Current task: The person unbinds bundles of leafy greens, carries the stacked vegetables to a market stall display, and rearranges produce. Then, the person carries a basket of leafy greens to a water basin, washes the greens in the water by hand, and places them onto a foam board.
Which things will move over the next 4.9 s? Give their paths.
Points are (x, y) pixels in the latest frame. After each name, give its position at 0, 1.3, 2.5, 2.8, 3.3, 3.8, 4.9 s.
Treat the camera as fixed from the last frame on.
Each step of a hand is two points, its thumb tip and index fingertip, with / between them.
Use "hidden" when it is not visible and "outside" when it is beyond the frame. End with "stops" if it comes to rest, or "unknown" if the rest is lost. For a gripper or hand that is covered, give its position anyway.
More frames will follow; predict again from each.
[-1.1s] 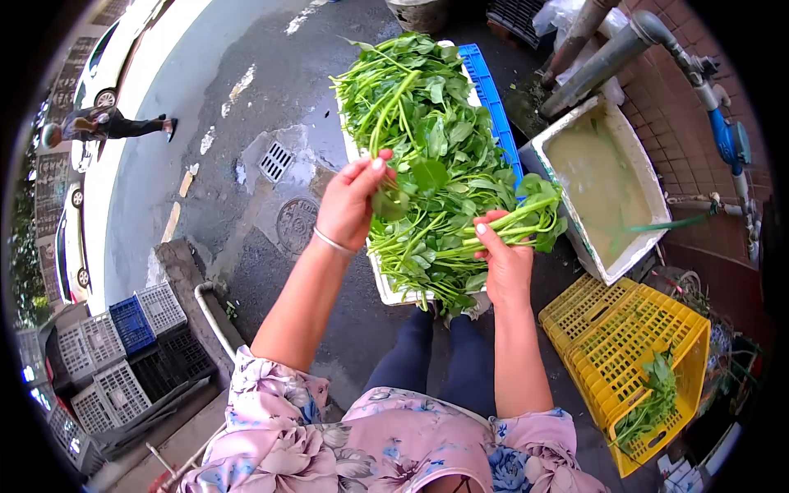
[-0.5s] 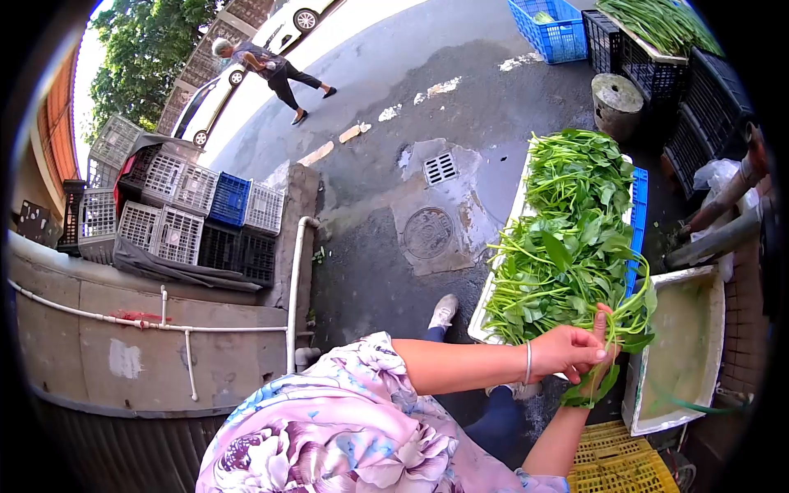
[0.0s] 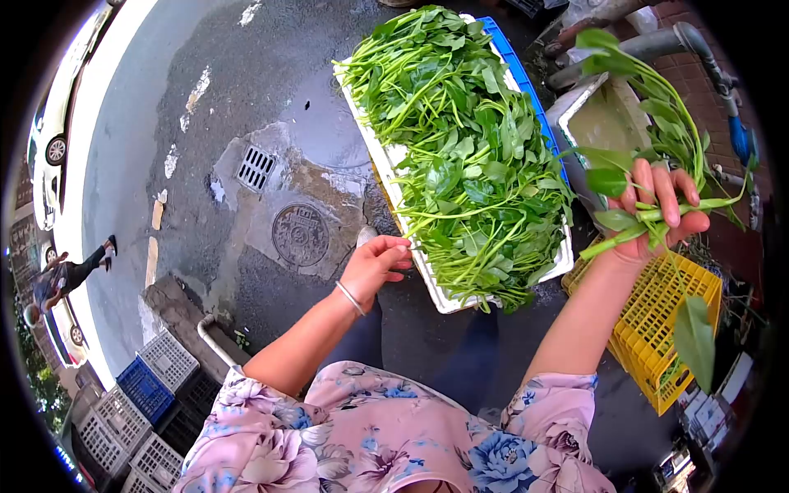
left hand: (403, 246)/(408, 246) (504, 200)/(468, 154) (450, 129)/(441, 118) (433, 116)/(422, 113) (450, 134)/(443, 111) (427, 104)/(416, 80) (243, 243)/(238, 243)
right hand: (707, 226)/(689, 202) (492, 243)/(523, 258) (501, 244)/(503, 236) (500, 252)/(505, 248) (503, 278)/(495, 270) (476, 123)/(480, 112) (437, 444)/(436, 445)

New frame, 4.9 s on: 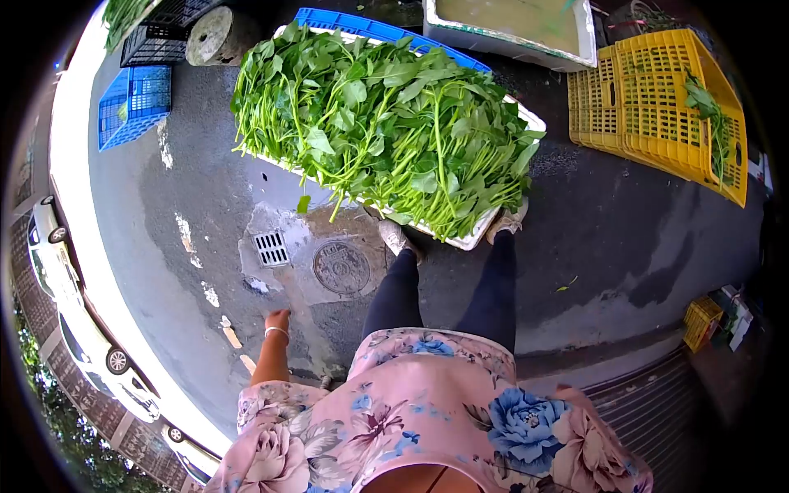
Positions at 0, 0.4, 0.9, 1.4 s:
left hand: (288, 310)/(286, 312) (437, 225)/(433, 224) (631, 214)/(625, 211) (736, 143)/(742, 141)
right hand: (555, 362)/(556, 363) (564, 322)/(561, 321) (662, 300)/(660, 299) (720, 172)/(722, 172)

